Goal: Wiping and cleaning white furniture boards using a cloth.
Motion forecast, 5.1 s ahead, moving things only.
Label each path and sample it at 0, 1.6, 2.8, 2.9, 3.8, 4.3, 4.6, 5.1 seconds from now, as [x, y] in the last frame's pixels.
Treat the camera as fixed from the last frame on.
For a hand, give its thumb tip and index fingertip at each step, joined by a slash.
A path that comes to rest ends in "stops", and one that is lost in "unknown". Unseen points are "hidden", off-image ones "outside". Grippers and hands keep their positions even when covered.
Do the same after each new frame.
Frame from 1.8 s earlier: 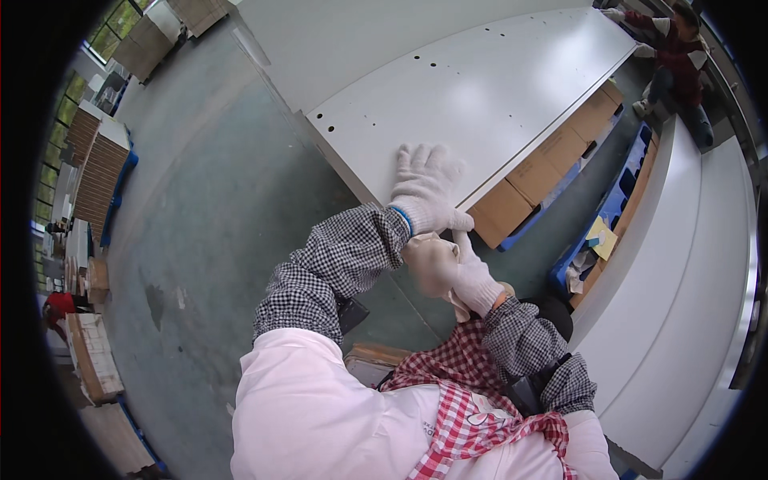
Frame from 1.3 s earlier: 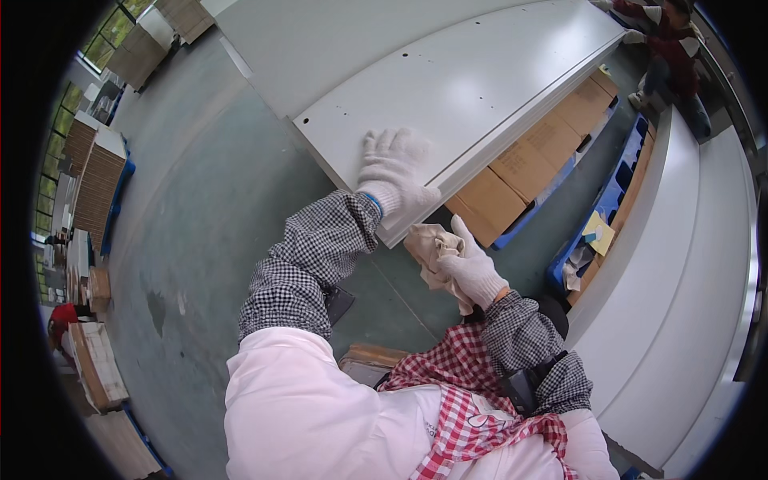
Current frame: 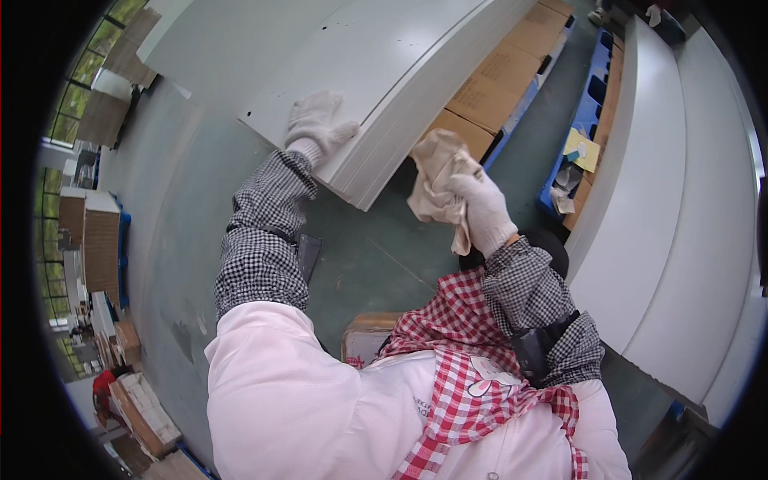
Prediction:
beige cloth: [439, 178] [630, 291] [627, 166] [627, 174] [594, 291] [621, 345] [592, 366] [559, 345]
long white furniture board: [372, 42] outside stops
long white furniture board: [646, 156] [646, 156] [646, 156] [646, 156] [646, 156] [617, 201] [619, 203] [628, 203]
left hand: [349, 127]/[333, 100] [582, 313]/[576, 296] [596, 259]/[583, 250] [596, 262]/[585, 251] [573, 267]/[571, 239] [560, 289]/[571, 244] [548, 310]/[570, 259] [548, 304]/[571, 264]
right hand: [455, 177]/[449, 163] [619, 274]/[640, 276] [602, 168]/[606, 151] [600, 176]/[605, 158] [570, 288]/[582, 278] [609, 344]/[611, 335] [601, 354]/[598, 352] [554, 339]/[550, 342]

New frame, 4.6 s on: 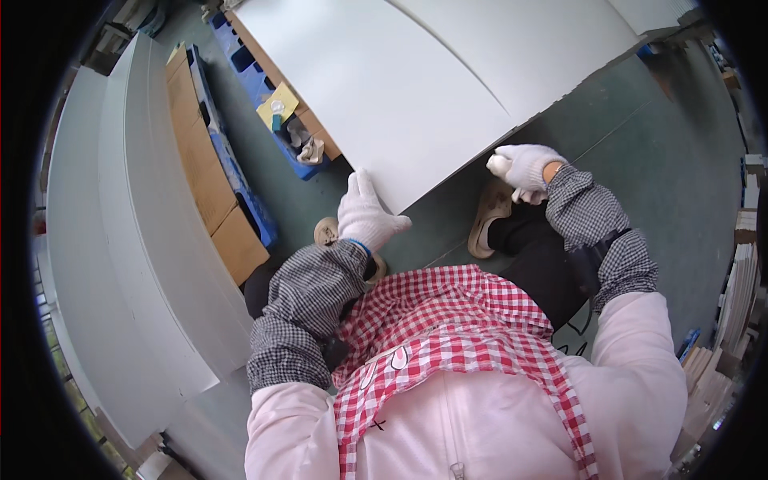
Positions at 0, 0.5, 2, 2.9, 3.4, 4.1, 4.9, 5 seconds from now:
beige cloth: [514, 178] [482, 196] [447, 104] [428, 121] [374, 147] [429, 151] [476, 156] [473, 156]
long white furniture board: [350, 70] [358, 58] [316, 35] [306, 29] [298, 26] outside [314, 6] [311, 9]
left hand: [402, 222]/[360, 173] [401, 215]/[367, 172] [395, 201]/[381, 197] [354, 189]/[357, 193] [355, 169]/[351, 174] [474, 60]/[462, 83] [357, 154]/[371, 163] [353, 156]/[367, 164]
right hand: [501, 164]/[503, 161] [469, 201]/[473, 205] [441, 74]/[447, 84] [425, 95]/[435, 80] [386, 218]/[371, 135] [481, 106]/[494, 57] [477, 95]/[469, 106] [478, 92]/[467, 102]

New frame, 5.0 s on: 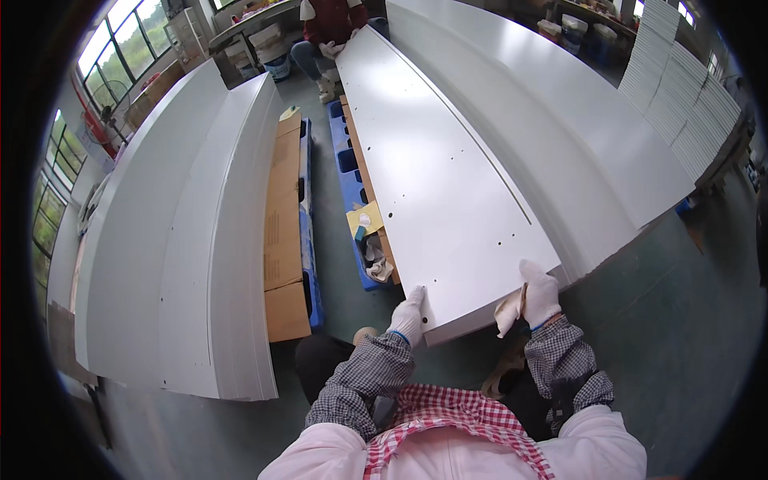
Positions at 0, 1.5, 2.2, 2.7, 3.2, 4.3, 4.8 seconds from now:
beige cloth: [509, 312] [439, 310] [451, 292] [389, 259] [457, 217] [379, 147] [407, 223]
long white furniture board: [420, 150] [424, 193] [412, 176] stops
left hand: [416, 286]/[424, 297] [388, 297]/[399, 305] [357, 242]/[368, 252] [406, 259]/[407, 273] [417, 282]/[423, 283] unknown
right hand: [525, 262]/[515, 268] [423, 336]/[419, 322] [448, 311]/[442, 297] [386, 285]/[382, 254] [472, 244]/[482, 212] [381, 164]/[384, 154] [439, 256]/[433, 242]

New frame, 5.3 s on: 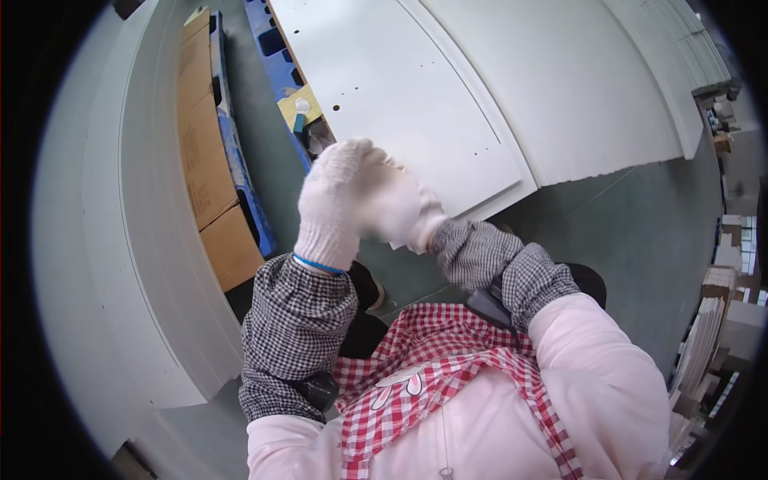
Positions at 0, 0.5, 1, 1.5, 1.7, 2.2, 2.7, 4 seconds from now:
beige cloth: [382, 186] [450, 173] [493, 171] [501, 135] [506, 149] stops
long white furniture board: [366, 54] [366, 54] [386, 68] [384, 69] [381, 74] [372, 57] [351, 38] [298, 1]
left hand: [354, 142]/[354, 165] [353, 151]/[351, 157] [378, 182]/[374, 194] [381, 193]/[380, 202] [377, 193]/[379, 203] [363, 195]/[367, 209] [345, 197]/[350, 215] [270, 262]/[288, 263]
right hand: [374, 213]/[379, 205] [451, 193]/[459, 187] [505, 193]/[506, 187] [526, 156]/[531, 128] [476, 190]/[480, 183] [498, 153]/[491, 156] [481, 161]/[481, 157] [522, 181]/[504, 156]

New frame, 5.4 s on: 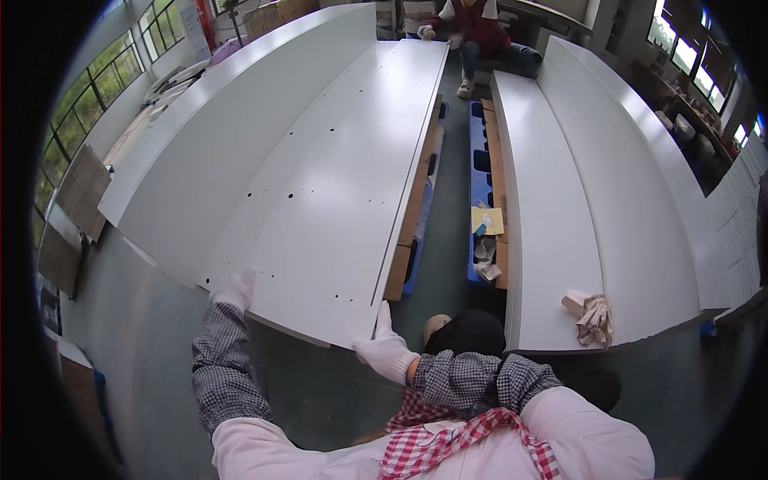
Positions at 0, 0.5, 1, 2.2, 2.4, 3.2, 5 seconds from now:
long white furniture board: [360, 162] [339, 164] [324, 165] [314, 156] [331, 142] [349, 107] [352, 117]
left hand: [249, 267]/[240, 282] [356, 294]/[329, 257] [358, 269]/[336, 239] [352, 213]/[330, 201] [356, 137]/[336, 126] [383, 97]/[370, 83] [278, 232]/[260, 226]
right hand: [358, 341]/[387, 302] [342, 332]/[366, 295] [341, 340]/[358, 300] [332, 340]/[336, 342] [340, 335]/[341, 336] [390, 305]/[383, 305] [372, 310]/[371, 308]

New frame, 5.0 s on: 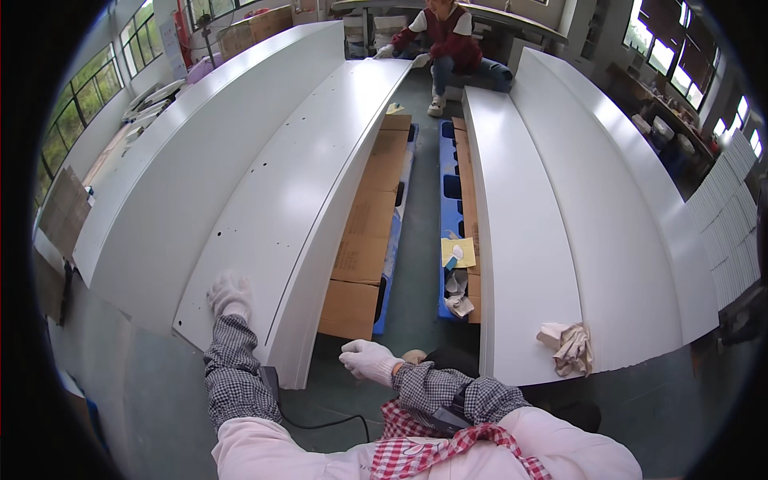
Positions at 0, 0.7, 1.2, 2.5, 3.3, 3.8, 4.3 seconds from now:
long white furniture board: [302, 166] [295, 171] [292, 172] [293, 203] [419, 148] stops
left hand: [243, 280]/[226, 273] [243, 281]/[226, 276] [243, 281]/[225, 275] [246, 328]/[228, 326] [283, 296]/[276, 296] [330, 281]/[323, 283] [327, 280]/[322, 285]
right hand: [341, 358]/[341, 354] [343, 357]/[345, 353] [343, 358]/[346, 354] [501, 369]/[496, 363] [476, 383]/[471, 368] [470, 398]/[465, 381] [467, 401]/[462, 383]

